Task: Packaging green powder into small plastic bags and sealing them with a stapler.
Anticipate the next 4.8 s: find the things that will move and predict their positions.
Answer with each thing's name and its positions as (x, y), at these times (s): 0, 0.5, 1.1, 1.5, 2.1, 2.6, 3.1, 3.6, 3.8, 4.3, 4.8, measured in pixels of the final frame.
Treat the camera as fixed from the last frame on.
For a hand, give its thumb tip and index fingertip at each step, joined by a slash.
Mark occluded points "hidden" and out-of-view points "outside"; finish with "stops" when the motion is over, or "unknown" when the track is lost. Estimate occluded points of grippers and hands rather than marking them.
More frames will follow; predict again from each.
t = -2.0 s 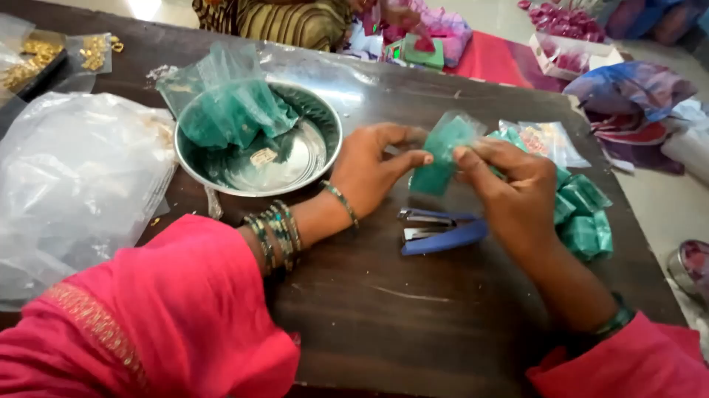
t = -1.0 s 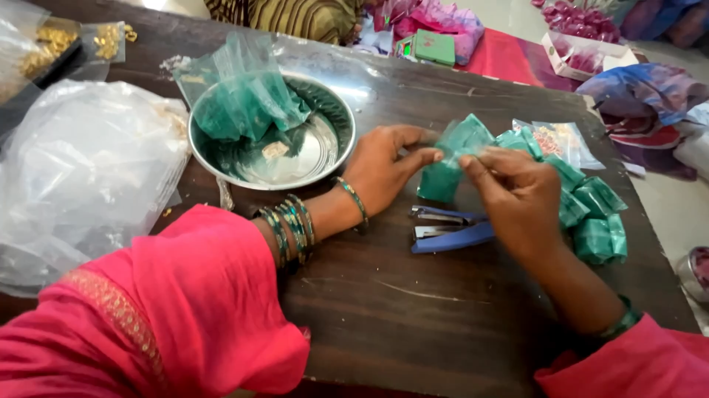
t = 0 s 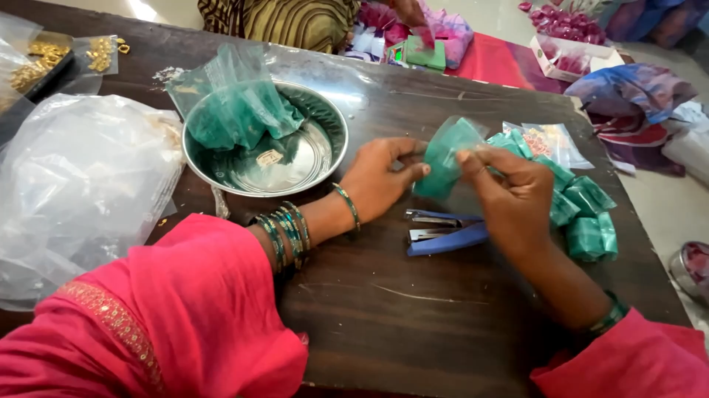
small plastic bag of green powder: (445, 163) (434, 174) (437, 175) (453, 164) (447, 170) (444, 176) (445, 172) (436, 179) stops
left hand: (428, 169)/(429, 153) (427, 160)/(412, 162) (425, 169)/(412, 170) (429, 148)/(420, 146) (415, 149)/(417, 134) (418, 150)/(423, 136) (411, 155)/(424, 140) (409, 155)/(424, 142) (409, 157)/(427, 142) (404, 161)/(424, 143) (405, 163)/(432, 142)
right hand: (464, 158)/(459, 155) (446, 182)/(444, 171) (448, 176)/(443, 172) (462, 158)/(460, 154) (458, 164)/(458, 161) (458, 168)/(464, 190) (460, 163)/(463, 186) (448, 170)/(458, 185) (451, 173)/(465, 190) (455, 169)/(466, 190) (451, 174)/(453, 181)

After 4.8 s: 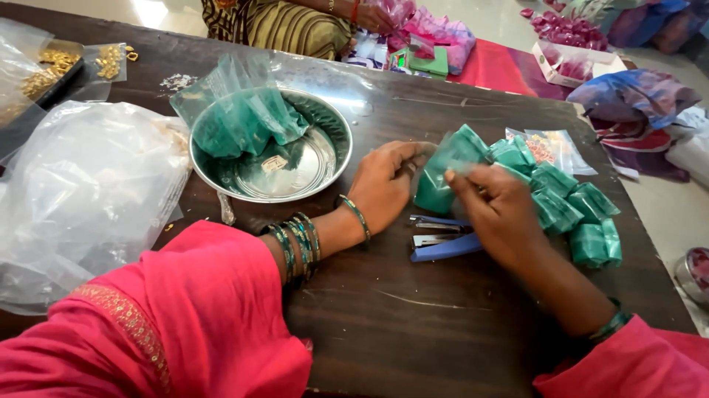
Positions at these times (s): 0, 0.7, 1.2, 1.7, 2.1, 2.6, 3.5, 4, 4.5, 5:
small plastic bag of green powder: (440, 182) (432, 180) (445, 167) (433, 177) (438, 176) (430, 178) (435, 185) (434, 190) (428, 191) (452, 175)
left hand: (405, 168)/(431, 147) (433, 174)/(415, 175) (435, 161)/(428, 147) (421, 147)/(424, 141) (421, 165)/(421, 156) (420, 165)/(416, 160) (428, 177)/(427, 167) (433, 175)/(436, 166) (436, 160)/(435, 158) (430, 179)/(434, 172)
right hand: (451, 179)/(453, 185) (444, 190)/(443, 185) (459, 169)/(459, 168) (443, 186)/(443, 188) (453, 178)/(453, 179) (449, 181)/(446, 165) (443, 189)/(440, 180) (438, 192)/(432, 184) (434, 199)/(431, 199) (458, 168)/(456, 175)

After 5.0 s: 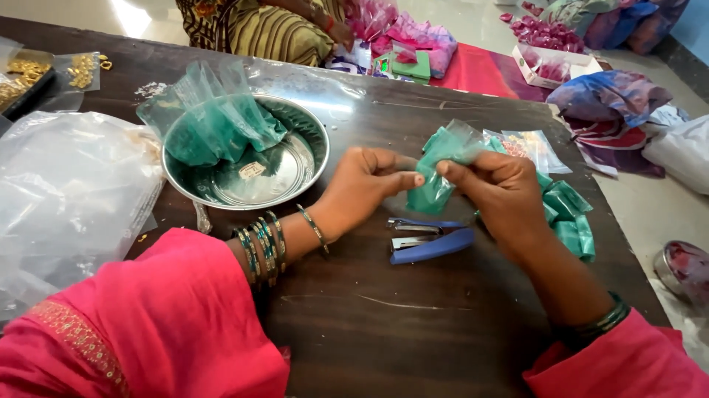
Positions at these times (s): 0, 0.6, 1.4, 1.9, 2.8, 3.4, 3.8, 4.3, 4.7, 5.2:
small plastic bag of green powder: (439, 177) (418, 185) (417, 186) (412, 190) (410, 190) (417, 189) (416, 189) (410, 186) (411, 200) (418, 201)
left hand: (418, 181)/(422, 174) (412, 183)/(402, 175) (412, 186)/(402, 174) (406, 186)/(410, 174) (420, 192)/(413, 185) (424, 202)/(417, 191) (418, 174)/(421, 169) (418, 160)/(418, 155) (415, 151)/(423, 144) (407, 151)/(421, 153)
right hand: (445, 170)/(443, 177) (439, 181)/(435, 163) (432, 184)/(442, 150) (421, 198)/(435, 174) (413, 183)/(421, 166) (433, 183)/(437, 168) (441, 176)/(464, 135) (444, 168)/(442, 161) (448, 162)/(444, 148) (458, 166)/(444, 154)

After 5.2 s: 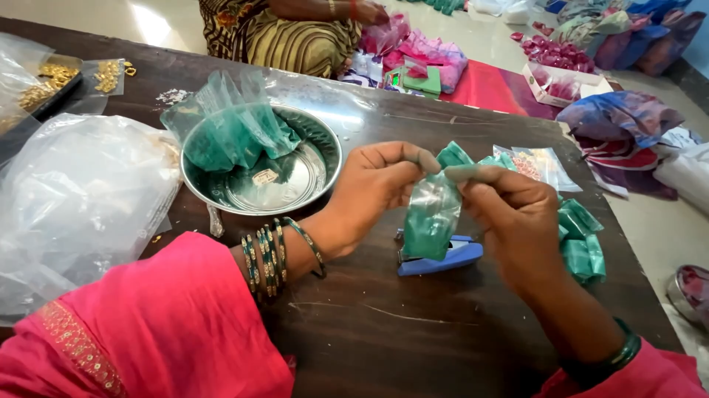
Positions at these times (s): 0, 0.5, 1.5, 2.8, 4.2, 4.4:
left hand: (421, 166)/(435, 169) (432, 182)/(433, 169) (426, 175)/(440, 166) (431, 178)/(435, 158) (424, 176)/(434, 167) (424, 175)/(432, 159)
right hand: (473, 183)/(459, 171) (454, 187)/(453, 160) (464, 185)/(462, 176) (455, 188)/(454, 180) (454, 195)/(450, 177) (452, 194)/(447, 170)

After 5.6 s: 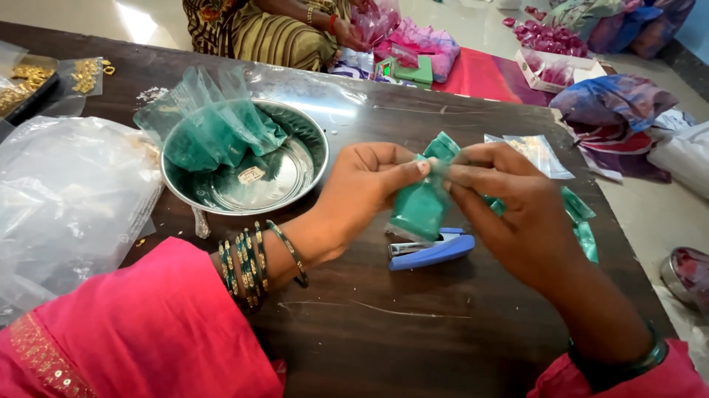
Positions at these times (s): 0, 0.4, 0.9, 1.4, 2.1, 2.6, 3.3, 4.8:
small plastic bag of green powder: (421, 205) (417, 199) (432, 204) (428, 206) (427, 204) (423, 200) (434, 200) (441, 181)
left hand: (425, 166)/(429, 176) (421, 166)/(429, 164) (434, 182)/(432, 176) (425, 174)/(427, 168) (428, 173)/(422, 165) (422, 167)/(413, 171) (425, 167)/(425, 187) (414, 145)/(430, 158)
right hand: (455, 192)/(444, 172) (453, 181)/(447, 171) (458, 174)/(455, 168) (442, 189)/(442, 167) (438, 194)/(433, 172) (448, 176)/(435, 163) (458, 176)/(450, 165) (471, 167)/(471, 155)

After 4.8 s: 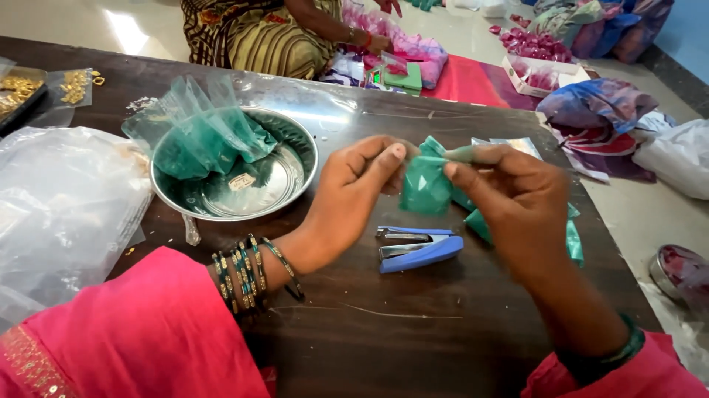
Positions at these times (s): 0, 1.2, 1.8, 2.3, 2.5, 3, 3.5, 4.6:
small plastic bag of green powder: (427, 185) (409, 204) (406, 211) (411, 203) (405, 205) (399, 206) (403, 201) (407, 200)
left hand: (399, 150)/(415, 162) (399, 187)/(406, 177) (402, 195)/(396, 187) (404, 186)/(416, 190) (399, 182)/(411, 190) (387, 180)/(397, 188) (405, 183)/(405, 182) (403, 183)/(402, 172)
right hand: (456, 171)/(455, 159) (424, 194)/(428, 184) (425, 204)/(427, 192) (428, 187)/(428, 183) (420, 192)/(423, 183) (426, 204)/(414, 190) (431, 192)/(430, 171) (434, 195)/(428, 187)

